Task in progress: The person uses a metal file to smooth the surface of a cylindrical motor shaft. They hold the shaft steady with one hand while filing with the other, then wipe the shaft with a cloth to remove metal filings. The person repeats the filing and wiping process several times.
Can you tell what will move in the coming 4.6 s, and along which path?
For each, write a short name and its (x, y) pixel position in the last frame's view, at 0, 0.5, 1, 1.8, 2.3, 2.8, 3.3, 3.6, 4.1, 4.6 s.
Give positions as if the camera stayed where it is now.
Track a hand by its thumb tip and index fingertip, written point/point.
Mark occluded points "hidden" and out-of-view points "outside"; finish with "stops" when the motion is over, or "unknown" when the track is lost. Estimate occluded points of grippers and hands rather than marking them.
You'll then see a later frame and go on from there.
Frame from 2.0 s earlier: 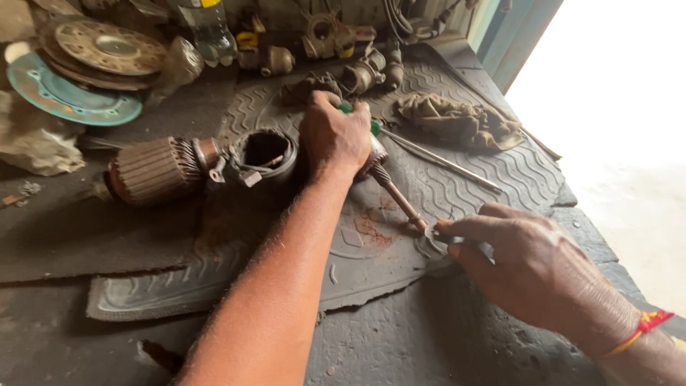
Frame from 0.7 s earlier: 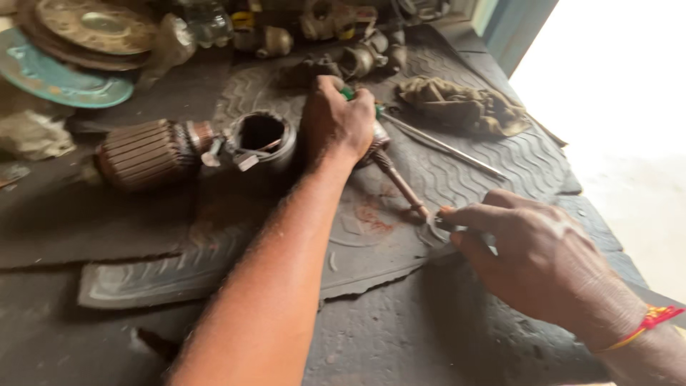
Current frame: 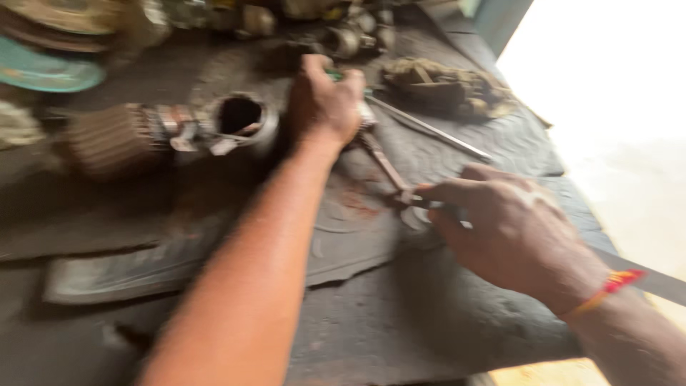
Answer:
long flat metal file blade: (557, 247) (548, 248) (547, 248) (542, 249) (542, 250) (555, 256) (543, 251) (547, 252) (541, 253) (553, 242)
left hand: (354, 74)/(326, 64) (355, 71)/(325, 64) (357, 74)/(326, 65) (358, 72)/(329, 65) (352, 72)/(329, 64) (360, 79)/(330, 53) (357, 78)/(329, 62) (353, 80)/(342, 77) stops
right hand: (429, 209)/(418, 188) (431, 210)/(422, 194) (430, 213)/(420, 196) (431, 212)/(419, 195) (425, 214)/(416, 194) (437, 218)/(424, 198) (443, 214)/(430, 198) (435, 214)/(424, 198) (427, 206)/(412, 189) (437, 211)/(425, 191)

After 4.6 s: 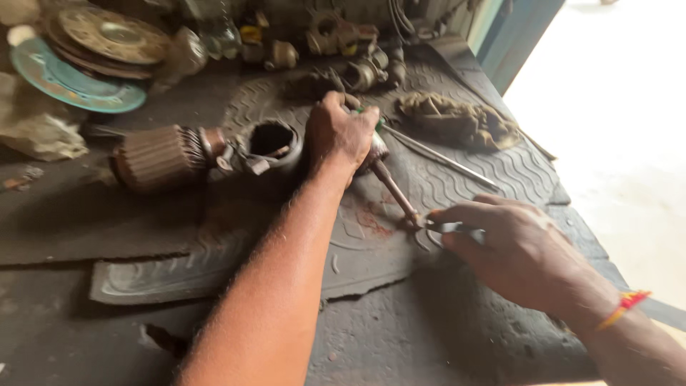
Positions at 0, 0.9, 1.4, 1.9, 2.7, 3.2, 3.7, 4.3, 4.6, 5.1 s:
small motor armature with long shaft: (376, 164) (369, 149) (340, 112) (355, 117) (354, 103) (360, 122) (370, 120) (374, 137) (366, 159) (359, 143)
long flat metal file blade: (557, 265) (488, 207) stops
dirty olive cloth rag: (459, 120) (459, 120) (434, 169) (484, 165) (436, 170) (513, 76) (411, 166) (525, 90) (515, 122) (417, 174)
left hand: (370, 112)/(356, 109) (340, 78)/(340, 53) (288, 44)/(281, 17) (300, 49)/(293, 28) (292, 47)/(288, 40) (298, 46)/(296, 40) (310, 57)/(303, 49) (323, 76)/(323, 75) (327, 97)/(322, 91) (308, 92)/(301, 93)
right hand: (448, 234)/(436, 214) (469, 131)/(472, 106) (462, 143)/(436, 146) (488, 132)/(465, 135) (461, 144)/(443, 133) (495, 101)/(475, 92) (415, 156)/(402, 160) (534, 93)/(517, 96) (572, 75)/(550, 91) (431, 189)/(441, 158)

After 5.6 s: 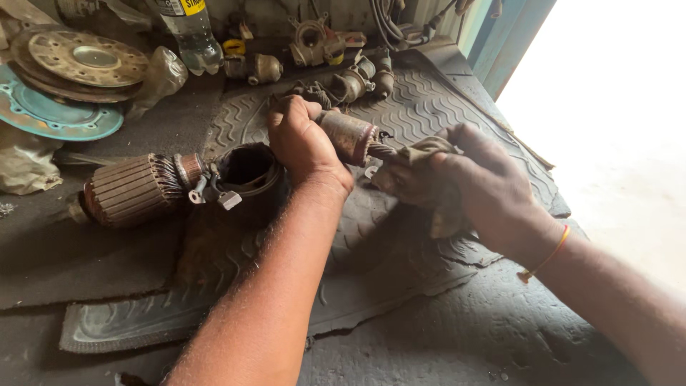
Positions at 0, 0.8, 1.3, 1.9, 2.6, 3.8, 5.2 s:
small motor armature with long shaft: (363, 145) (373, 155) (371, 170) (369, 178) stops
long flat metal file blade: (477, 233) (477, 233) (477, 233) (505, 229) (508, 226) (502, 229) (497, 227)
dirty olive cloth rag: (423, 180) (506, 122) (481, 151) stops
left hand: (304, 103)/(304, 103) (314, 98)/(311, 96) (338, 112)/(331, 107) (343, 113)/(340, 103) (352, 125)/(354, 117) (355, 127)/(350, 113) (370, 125)/(353, 108)
right hand: (442, 157)/(433, 145) (545, 86)/(540, 70) (488, 137)/(492, 123) (462, 215)/(464, 196) (459, 244)/(449, 233) (442, 248)/(426, 235) (437, 262)/(423, 221)

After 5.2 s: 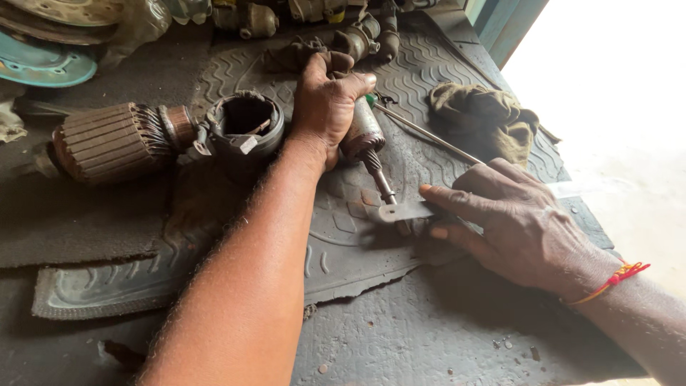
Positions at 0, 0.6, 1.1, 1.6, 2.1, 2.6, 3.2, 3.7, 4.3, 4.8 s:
long flat metal file blade: (509, 197) (524, 200) (508, 191) (521, 182) (513, 192) (516, 185) (516, 190) (518, 188) (512, 189) (518, 186)
left hand: (370, 80)/(351, 61) (364, 87)/(353, 59) (362, 83)/(353, 56) (365, 79)/(355, 58) (374, 68)/(352, 51) (367, 67)/(347, 54) (367, 67)/(352, 57) (368, 66)/(353, 58) (371, 65)/(354, 57) (377, 67)/(359, 58)
right hand: (440, 234)/(426, 189) (459, 211)/(452, 199) (425, 213)/(407, 193) (430, 203)/(414, 181) (428, 214)/(410, 193) (423, 203)/(409, 184) (431, 210)/(414, 192) (427, 209)/(412, 191) (425, 208)/(408, 191) (427, 208)/(406, 190)

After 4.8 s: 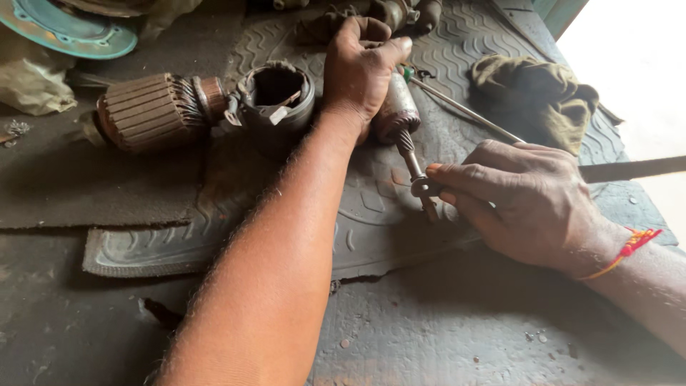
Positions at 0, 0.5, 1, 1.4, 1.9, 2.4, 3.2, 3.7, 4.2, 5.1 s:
long flat metal file blade: (557, 175) (589, 165) (558, 175) (552, 178) (552, 179) (551, 176) (554, 172) (559, 174) (577, 167) (569, 179)
left hand: (408, 43)/(390, 33) (393, 63)/(372, 38) (392, 58)/(373, 38) (394, 57)/(376, 39) (395, 57)/(377, 40) (395, 55)/(377, 38) (418, 66)/(396, 34) (417, 63)/(396, 33) (412, 49)/(389, 16) (428, 49)/(396, 20)
right hand: (454, 194)/(431, 174) (479, 174)/(482, 157) (456, 196)/(433, 173) (449, 194)/(430, 171) (450, 192)/(428, 172) (448, 188)/(425, 167) (454, 191)/(431, 173) (451, 179)/(433, 161) (475, 159)/(471, 147) (463, 190)/(459, 182)

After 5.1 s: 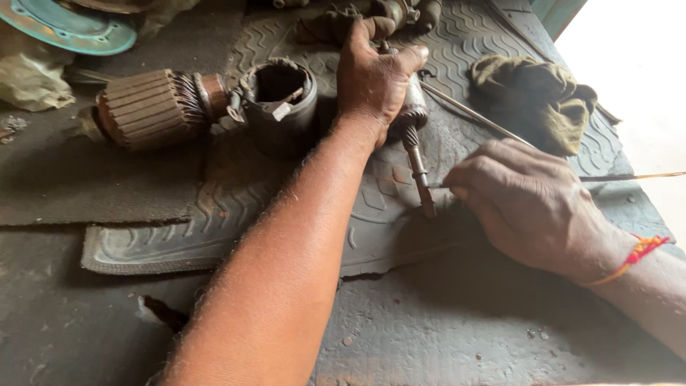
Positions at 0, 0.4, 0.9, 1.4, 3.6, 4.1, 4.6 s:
small motor armature with long shaft: (408, 124) (405, 125) (404, 125) (397, 117) stops
long flat metal file blade: (563, 180) (550, 189) (565, 181) (564, 183) (553, 69) (493, 39) (505, 50)
left hand: (425, 52)/(394, 23) (411, 56)/(391, 25) (412, 51)/(381, 23) (384, 39)/(361, 14) (394, 35)/(372, 13) (395, 34)/(373, 12) (405, 43)/(380, 18)
right hand: (459, 191)/(455, 183) (462, 202)/(455, 195) (462, 195)/(459, 186) (462, 285)/(474, 226) outside (489, 96)/(484, 96) (470, 125)/(460, 118)

